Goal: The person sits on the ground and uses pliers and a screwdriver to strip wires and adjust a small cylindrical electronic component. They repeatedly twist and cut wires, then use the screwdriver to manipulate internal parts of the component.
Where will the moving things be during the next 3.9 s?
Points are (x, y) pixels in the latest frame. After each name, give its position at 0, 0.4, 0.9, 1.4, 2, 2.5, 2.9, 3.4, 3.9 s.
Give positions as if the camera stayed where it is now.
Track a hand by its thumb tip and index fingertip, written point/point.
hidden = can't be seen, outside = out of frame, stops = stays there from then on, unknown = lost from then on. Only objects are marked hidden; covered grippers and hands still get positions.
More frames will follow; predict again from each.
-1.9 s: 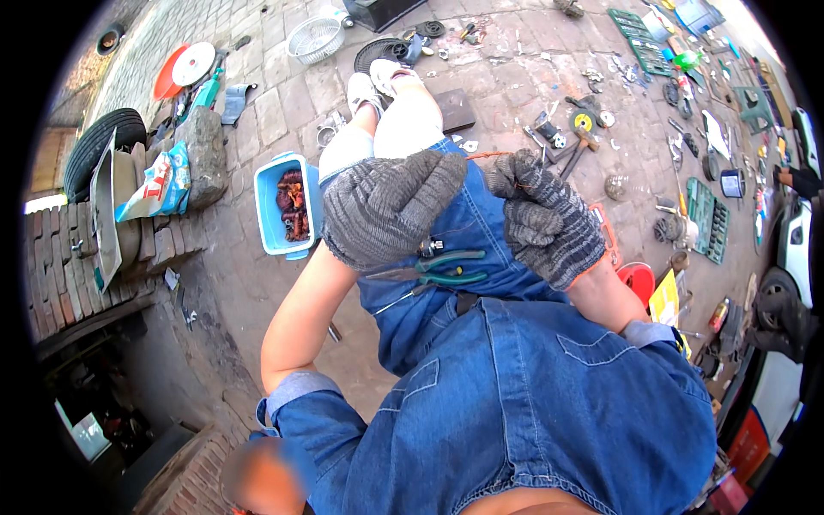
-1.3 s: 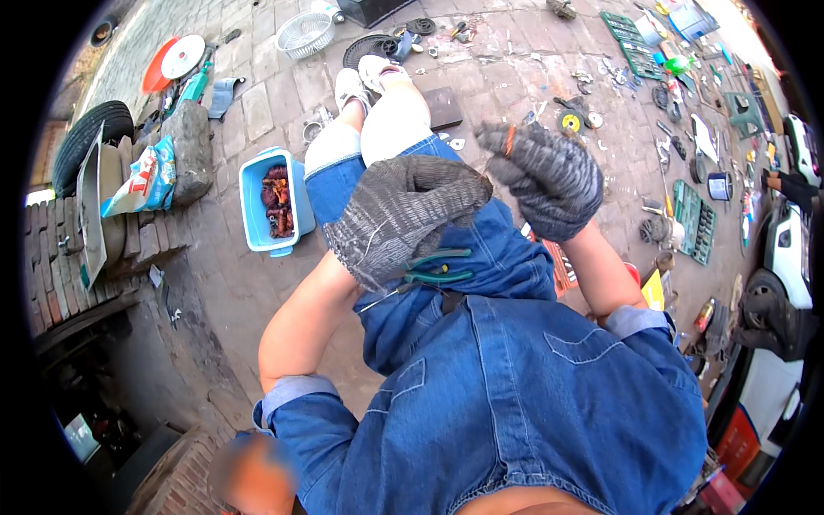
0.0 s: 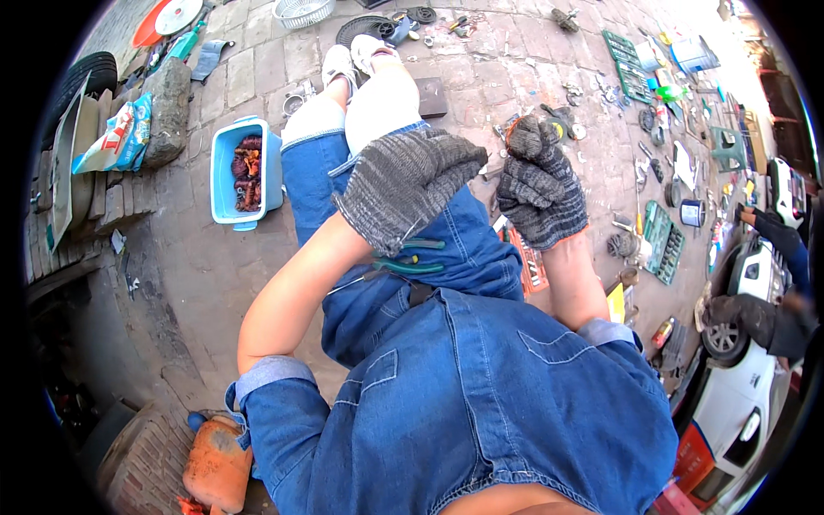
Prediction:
thin copper wire coil: (510, 130) (516, 130) (509, 125) (470, 187) (485, 160) (476, 175) (486, 202) (498, 151) (485, 177)
left hand: (461, 174)/(479, 155) (468, 193)/(486, 169) (474, 205)/(485, 171) (447, 186)/(466, 158) (384, 162)/(365, 118) (454, 191)/(461, 165) (447, 232)/(461, 220) (480, 298)/(513, 270) (468, 186)/(468, 180)
right hand: (547, 130)/(525, 132) (517, 151)/(499, 144) (511, 136)/(494, 134) (472, 201)/(458, 192) (503, 163)/(490, 174) (502, 179)/(482, 186) (499, 211)/(484, 206) (521, 153)/(509, 158) (510, 181)/(486, 188)

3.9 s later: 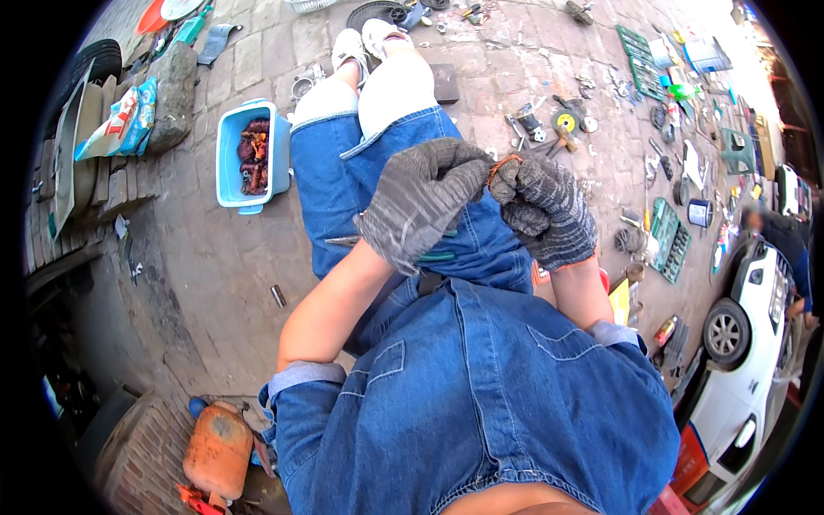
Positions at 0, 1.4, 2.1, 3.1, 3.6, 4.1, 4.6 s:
thin copper wire coil: (502, 164) (542, 126) (538, 171) (452, 227) (439, 232) (443, 234) (469, 187)
left hand: (484, 173)/(483, 167) (374, 187)/(376, 166) (403, 279)/(418, 260) (410, 246)/(418, 230) (402, 224)/(426, 201) (416, 225)/(436, 200) (433, 207)/(433, 192)
right hand: (527, 169)/(502, 176) (552, 144)/(535, 140) (556, 183)/(542, 182) (467, 246)/(451, 225) (462, 256)/(439, 219) (455, 234)/(439, 236) (496, 192)/(476, 200)

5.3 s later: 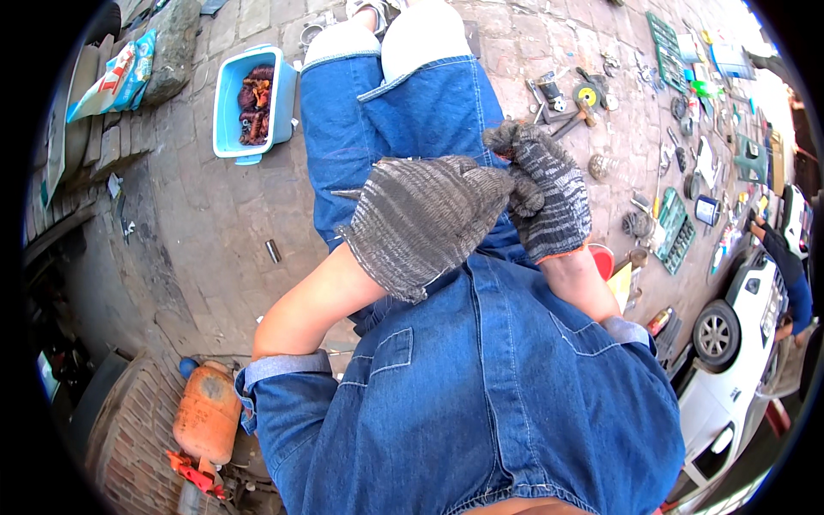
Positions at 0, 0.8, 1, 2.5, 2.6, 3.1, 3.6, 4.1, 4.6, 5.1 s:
thin copper wire coil: (494, 139) (517, 134) hidden (484, 181) (519, 166) (566, 127) (571, 142) (571, 178) (579, 149) (569, 167)
left hand: (487, 208)/(501, 182) (511, 169)/(502, 151) (500, 178)/(491, 157) (517, 119)/(521, 98) (510, 102)/(510, 87) (498, 132)/(503, 113) (545, 157)/(566, 94) (539, 178)/(539, 162) (517, 187)/(543, 148) (548, 162)/(556, 134)
right hand: (522, 139)/(502, 131) (524, 149)/(502, 138) (511, 154)/(493, 146) (509, 186)/(474, 188) (555, 167)/(515, 181) (596, 127)/(572, 136) (591, 155)/(567, 157) (580, 194)/(561, 185) (595, 164)/(575, 159) (568, 181)/(559, 171)

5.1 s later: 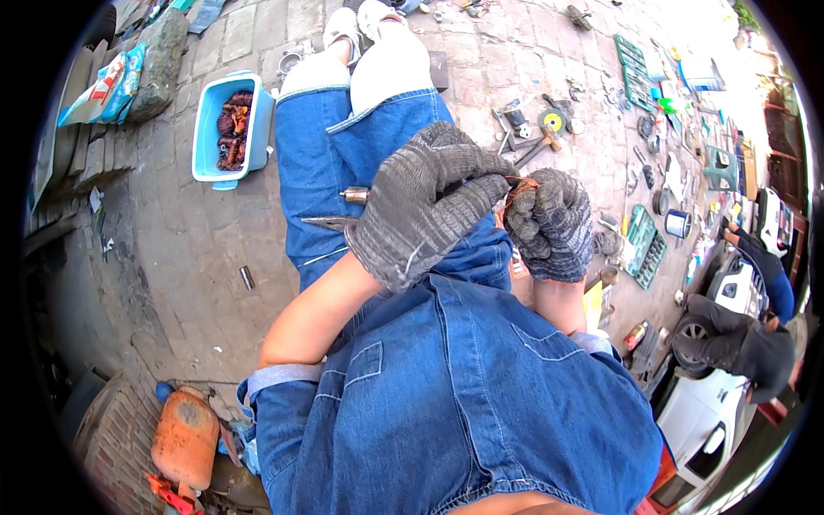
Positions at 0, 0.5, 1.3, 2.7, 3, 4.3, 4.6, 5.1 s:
thin copper wire coil: (520, 189) (528, 174) (522, 175) (518, 193) (505, 182) (494, 164) (469, 197) (501, 142)
left hand: (499, 185)/(506, 159) (492, 197)/(489, 189) (486, 203)/(483, 184) (486, 179)/(491, 186) (480, 206)/(490, 187) (483, 207)/(478, 186) (467, 166)/(464, 144) (483, 219)/(468, 180)
right hand: (520, 203)/(512, 194) (542, 186)/(522, 185) (524, 180)/(511, 181) (489, 232)/(495, 184) (500, 217)/(501, 175) (496, 182)/(492, 168) (476, 203)/(463, 202) (509, 150)/(493, 147)

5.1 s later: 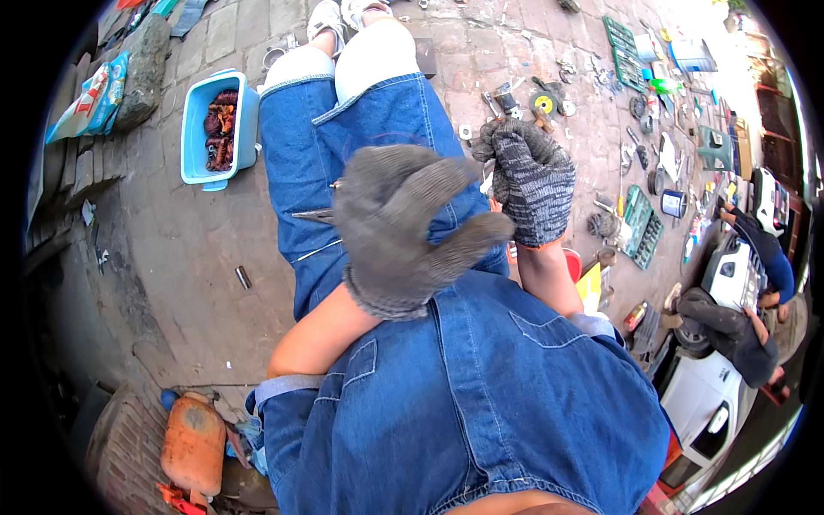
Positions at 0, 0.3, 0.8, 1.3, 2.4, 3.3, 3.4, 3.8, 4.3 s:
thin copper wire coil: (494, 124) (496, 131) (486, 150) (480, 155) (471, 182) (488, 160) (490, 150) (490, 139) (487, 137)
left hand: (479, 203)/(462, 163) (482, 193)/(474, 180) (462, 181)/(464, 164) (433, 197)/(463, 170) (445, 147)/(464, 132) (444, 154)/(459, 138) (447, 161)/(460, 145) (457, 165)/(459, 142) (458, 169)/(460, 147)
right hand: (502, 132)/(486, 129) (503, 139)/(490, 130) (514, 147)/(494, 146) (504, 153)/(484, 157) (490, 194)/(470, 177) (556, 146)/(493, 155) (572, 137)/(490, 144) (586, 134)/(490, 121) (591, 146)/(491, 121)

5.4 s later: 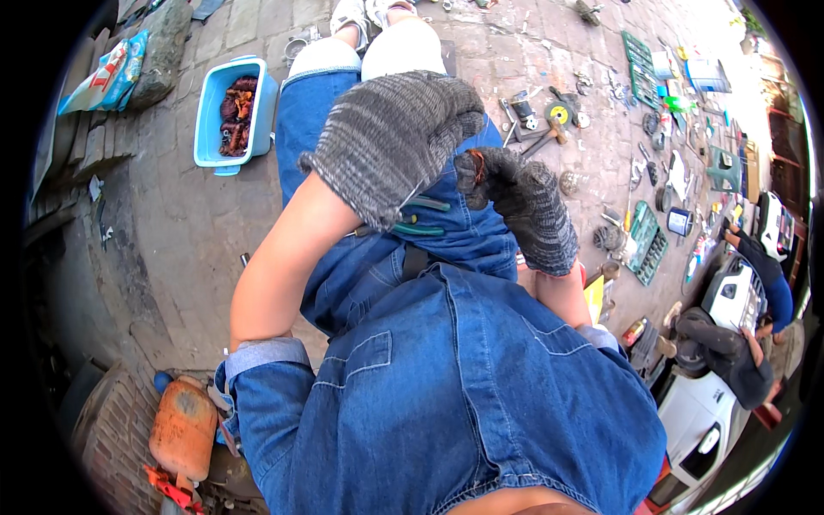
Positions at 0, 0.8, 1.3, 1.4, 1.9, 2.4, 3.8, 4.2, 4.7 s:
thin copper wire coil: (478, 165) (540, 115) (491, 134) (477, 161) (534, 112) (517, 104) (492, 116) stops
left hand: (468, 129)/(467, 107) (442, 156)/(436, 139) (463, 127)/(467, 100) (460, 87)/(460, 72) (370, 114)/(371, 111) (491, 178)/(496, 147) (473, 134)/(469, 117) (475, 122)/(444, 103) (457, 126)/(442, 107)
right hand: (504, 170)/(463, 160) (634, 149)/(541, 102) (585, 149)/(472, 135) (586, 152)/(464, 155) (628, 140)/(528, 101) (623, 142)/(506, 95) (513, 163)/(481, 108) (480, 183)/(480, 117) (544, 143)/(482, 109)

